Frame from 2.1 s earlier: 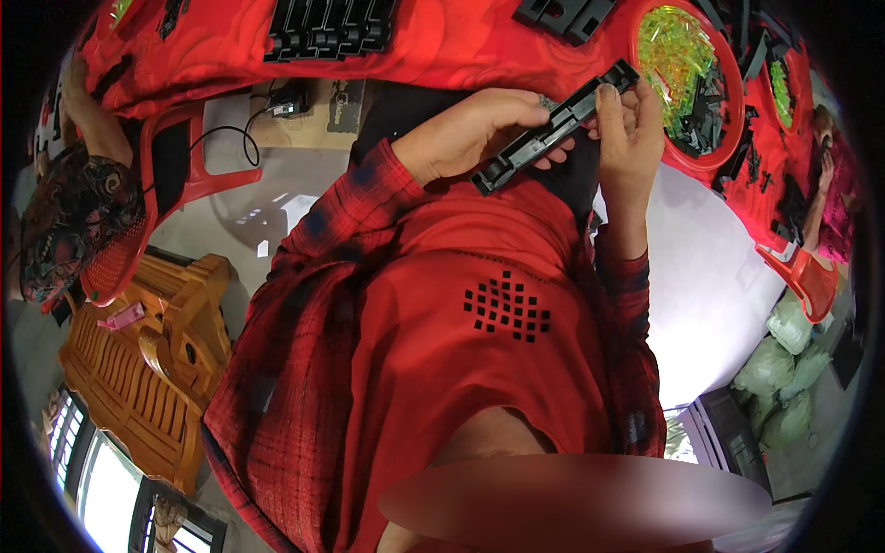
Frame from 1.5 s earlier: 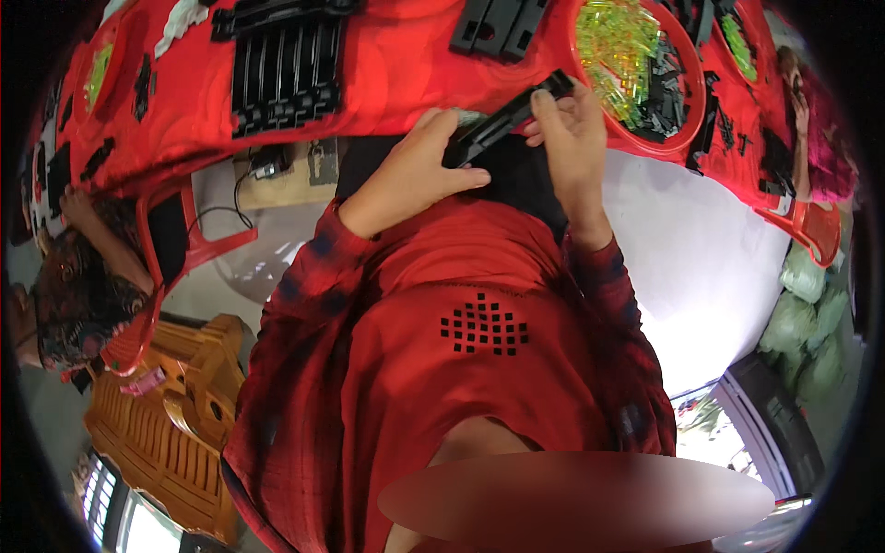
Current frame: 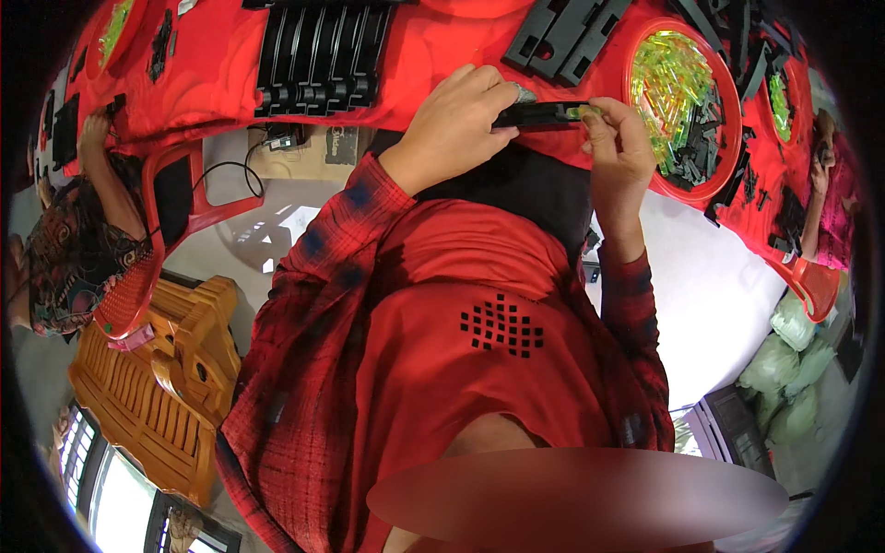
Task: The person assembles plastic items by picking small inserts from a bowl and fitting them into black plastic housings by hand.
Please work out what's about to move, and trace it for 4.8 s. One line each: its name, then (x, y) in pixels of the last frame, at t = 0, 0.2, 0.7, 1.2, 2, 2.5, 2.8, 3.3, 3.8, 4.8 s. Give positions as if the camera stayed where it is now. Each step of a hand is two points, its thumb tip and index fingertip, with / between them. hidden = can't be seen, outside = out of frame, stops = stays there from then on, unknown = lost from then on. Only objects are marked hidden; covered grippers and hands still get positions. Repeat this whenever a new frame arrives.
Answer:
black plastic housing: (536, 115) (534, 116) (535, 115) (537, 116) (539, 114) (538, 115) (538, 116) (539, 114) (549, 136) (503, 123)
small yellow-green vial insert: (581, 112) (572, 111) (570, 110) (569, 111) (566, 109) (570, 110) (569, 109) (569, 110) (586, 129) (586, 139)
left hand: (513, 131)/(510, 103) (513, 132)/(510, 103) (518, 131)/(512, 97) (515, 134)/(513, 122) (516, 131)/(512, 121) (518, 133)/(515, 120) (517, 133)/(517, 120) (516, 132)/(513, 119) (518, 165)/(521, 135) (532, 167)/(531, 142)
right hand: (588, 115)/(591, 103) (577, 117)/(579, 106) (574, 116)/(578, 105) (572, 116)/(579, 107) (577, 115)/(580, 102) (578, 116)/(579, 105) (575, 113)/(579, 104) (576, 113)/(580, 104) (598, 136)/(602, 124) (609, 145)/(610, 131)

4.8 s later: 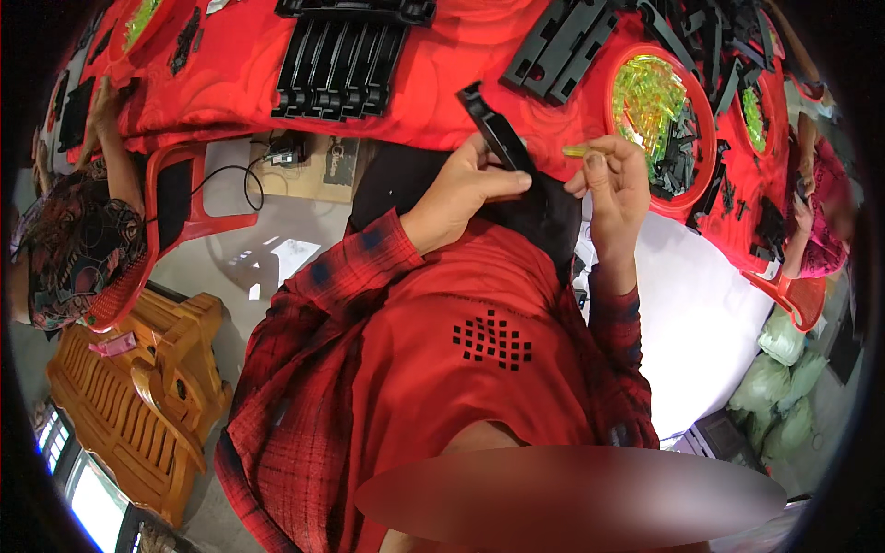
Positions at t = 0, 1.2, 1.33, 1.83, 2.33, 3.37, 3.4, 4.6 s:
black plastic housing: (501, 138) (529, 129) (529, 129) (529, 132) (531, 133) (530, 136) (530, 136) (512, 124)
small yellow-green vial insert: (575, 151) (587, 126) (571, 134) (563, 137) (561, 140) hidden hidden hidden
left hand: (526, 178)/(525, 156) (500, 140)/(499, 111) (500, 140)/(502, 110) (502, 143)/(504, 111) (504, 146)/(500, 118) (497, 144)/(494, 118) (497, 144)/(494, 117) (486, 89)/(530, 109)
right hand: (596, 154)/(596, 143) (584, 135)/(593, 127) (577, 140)/(582, 129) (567, 140)/(571, 131) (564, 145)/(569, 134) (638, 119)/(644, 111) (637, 119)/(643, 110) (520, 191)/(538, 157)

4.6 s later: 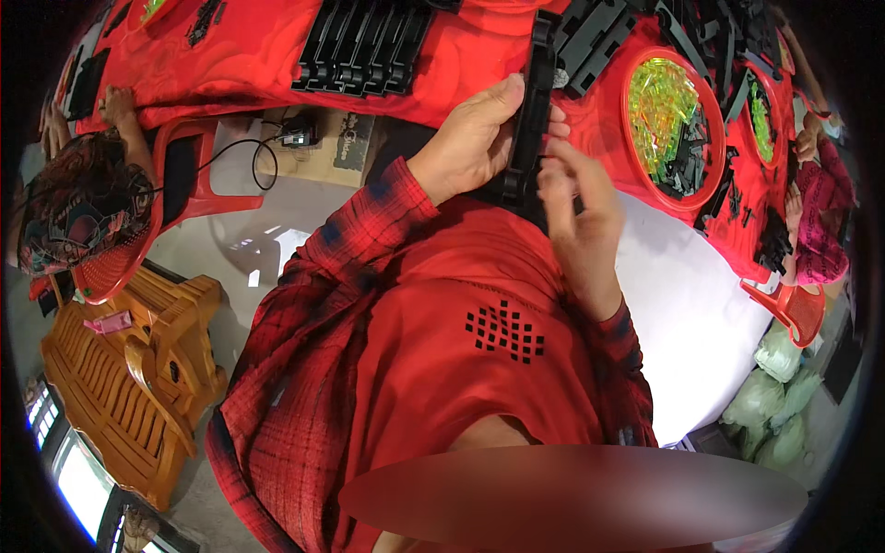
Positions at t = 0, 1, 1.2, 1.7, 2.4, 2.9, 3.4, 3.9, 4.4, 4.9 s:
black plastic housing: (531, 111) (540, 130) (544, 133) (550, 139) (549, 141) (545, 125) (556, 93) (551, 89) (423, 38) (382, 36)
left hand: (507, 75)/(549, 97) (535, 106)/(557, 122) (539, 112)/(559, 128) (544, 117)/(555, 129) (549, 122)/(555, 134) (546, 108)/(551, 120) (551, 84)/(551, 94) (548, 80)/(550, 96) (422, 13)/(436, 26) (371, 23)/(396, 33)
right hand: (538, 174)/(556, 142) (537, 163)/(555, 110) (538, 166)/(559, 120) (539, 167)/(561, 131) (539, 170)/(566, 135) (534, 154)/(562, 121) (537, 127)/(567, 94) (536, 126)/(565, 89) (465, 130)/(484, 63) (449, 82)/(453, 51)

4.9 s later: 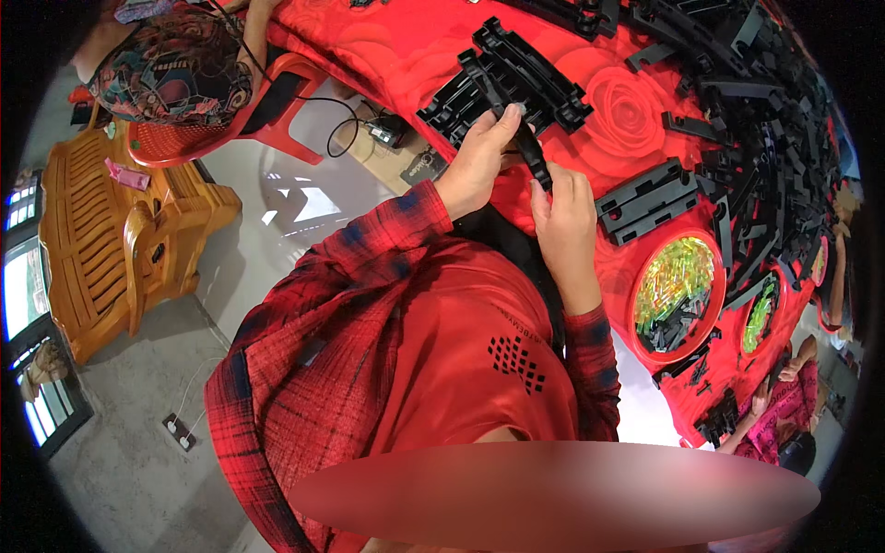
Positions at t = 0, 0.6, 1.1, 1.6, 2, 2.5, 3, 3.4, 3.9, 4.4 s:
black plastic housing: (509, 118) (503, 94) (508, 88) (510, 89) stops
black plastic housing: (637, 185) (637, 185) (637, 185) (637, 185) (637, 185) (644, 181) (640, 170) (626, 152) (619, 148) (622, 184)
left hand: (509, 105)/(521, 121) (511, 146)/(511, 159) (525, 167)/(523, 178) (529, 176)/(527, 187) (534, 193)/(532, 201) (609, 220)/(619, 189) (618, 196)/(622, 163) (605, 171)/(602, 151) (593, 164)/(607, 164) (595, 191)/(615, 204)
right hand: (535, 185)/(552, 166) (542, 149)/(554, 135) (546, 143)/(559, 125) (551, 145)/(560, 124) (563, 168)/(571, 138) (610, 262)/(625, 244) (610, 255)/(629, 246) (614, 226)/(633, 221) (616, 228)/(633, 215) (615, 236)/(629, 223)

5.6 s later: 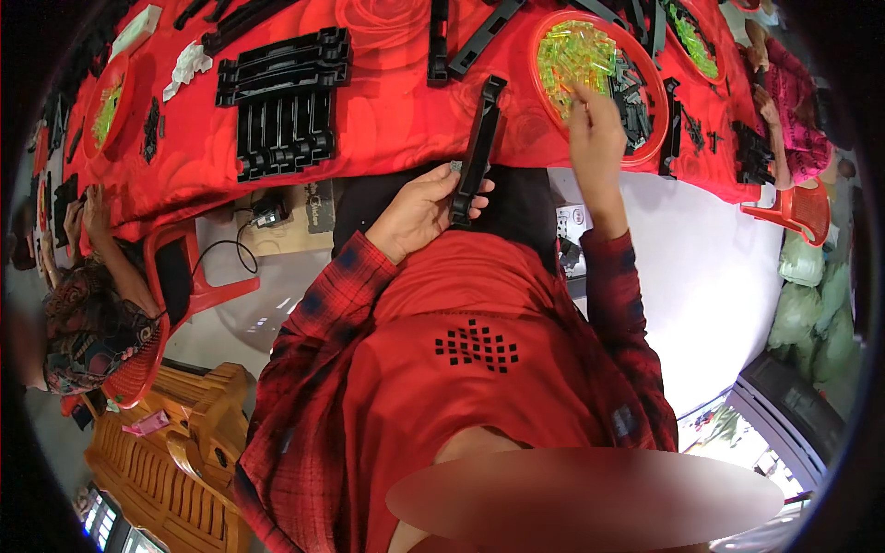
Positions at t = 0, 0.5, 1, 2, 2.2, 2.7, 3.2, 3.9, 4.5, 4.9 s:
black plastic housing: (477, 149) (481, 149) (486, 149) (490, 146) (492, 146) (491, 145) (490, 147) (499, 144) (492, 140) (490, 142)
left hand: (453, 168)/(479, 168) (459, 165)/(488, 170) (461, 164)/(491, 168) (472, 163)/(493, 161) (472, 164)/(491, 160) (472, 163)/(489, 160) (472, 164)/(487, 162) (476, 167)/(491, 160) (470, 150)/(490, 137) (470, 152)/(492, 141)
right hand: (574, 105)/(571, 87) (603, 73)/(603, 63) (575, 70)/(582, 67) (502, 130)/(506, 122) (507, 127)/(509, 118) (494, 131)/(497, 126) (490, 136)/(493, 135) (499, 139)/(514, 115) (486, 143)/(501, 119) (483, 149)/(497, 123)

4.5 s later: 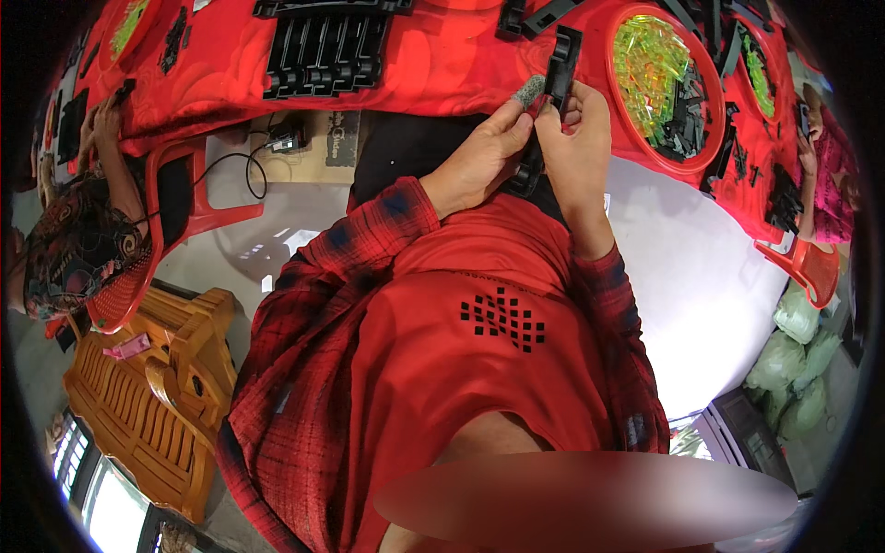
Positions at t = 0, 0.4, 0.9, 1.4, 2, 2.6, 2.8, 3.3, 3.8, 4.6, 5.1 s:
left hand: (527, 111)/(548, 104) (525, 114)/(549, 109) (538, 126)/(557, 119) (529, 114)/(556, 114) (526, 105)/(563, 109) (543, 126)/(566, 115) (542, 130)/(563, 120) (529, 98)/(567, 101) (529, 99)/(567, 111) (541, 124)/(562, 120) (535, 124)/(554, 118)
right hand: (544, 109)/(563, 89) (539, 114)/(557, 92) (546, 120)/(562, 99) (539, 121)/(554, 94) (545, 132)/(566, 92) (560, 114)/(573, 100) (553, 118)/(564, 105) (566, 135)/(575, 88) (572, 128)/(580, 93) (547, 125)/(555, 117) (551, 113)/(552, 113)

